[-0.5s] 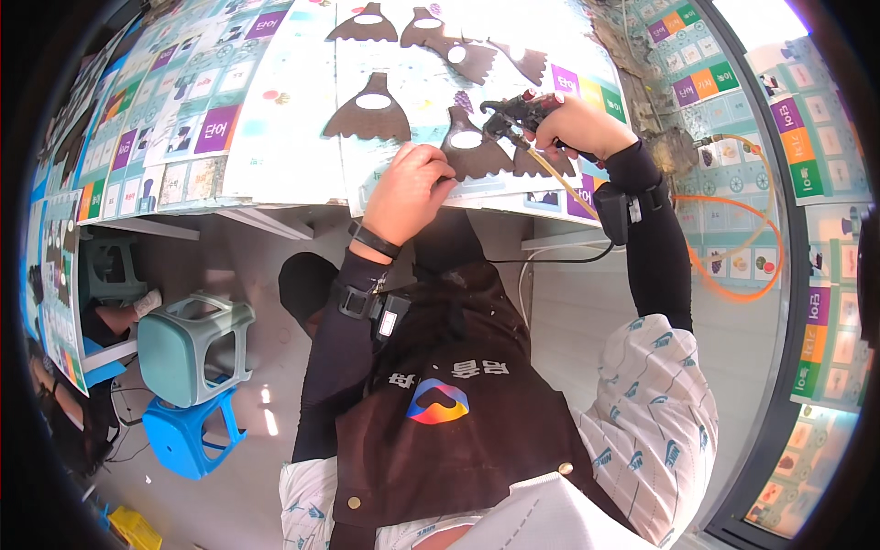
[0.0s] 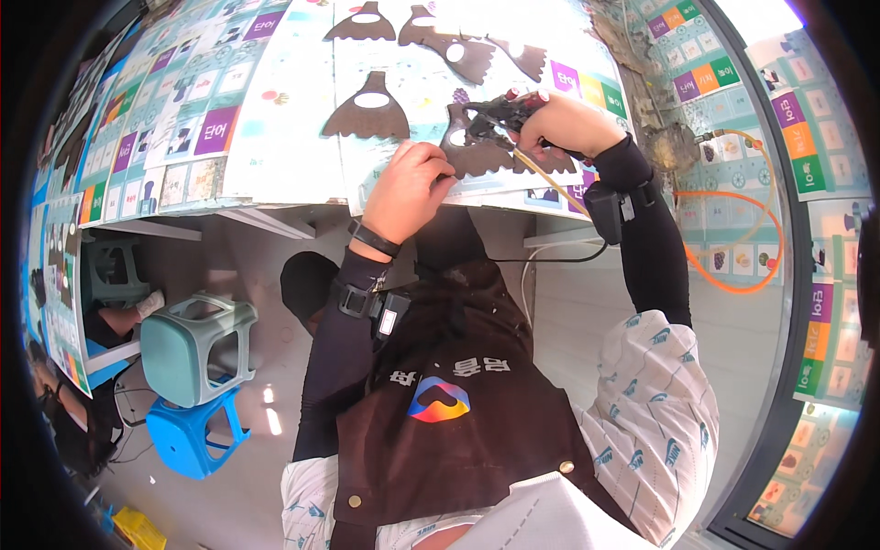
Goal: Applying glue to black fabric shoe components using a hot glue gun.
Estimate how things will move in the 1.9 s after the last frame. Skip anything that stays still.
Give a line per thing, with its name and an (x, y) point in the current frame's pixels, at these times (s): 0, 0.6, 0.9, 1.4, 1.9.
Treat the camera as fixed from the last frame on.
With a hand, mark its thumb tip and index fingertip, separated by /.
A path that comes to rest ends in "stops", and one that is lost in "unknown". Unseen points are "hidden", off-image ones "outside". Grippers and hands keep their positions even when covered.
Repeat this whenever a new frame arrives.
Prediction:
black hot glue gun: (506, 114) (525, 111) (517, 104) (533, 96) (471, 59)
left hand: (450, 180)/(449, 171) (450, 179)/(448, 171) (450, 178)/(449, 170) (376, 126)/(363, 109) (363, 135)/(359, 125)
right hand: (532, 142)/(534, 145) (549, 138)/(553, 145) (540, 130)/(540, 135) (552, 128)/(544, 123) (486, 89)/(474, 96)

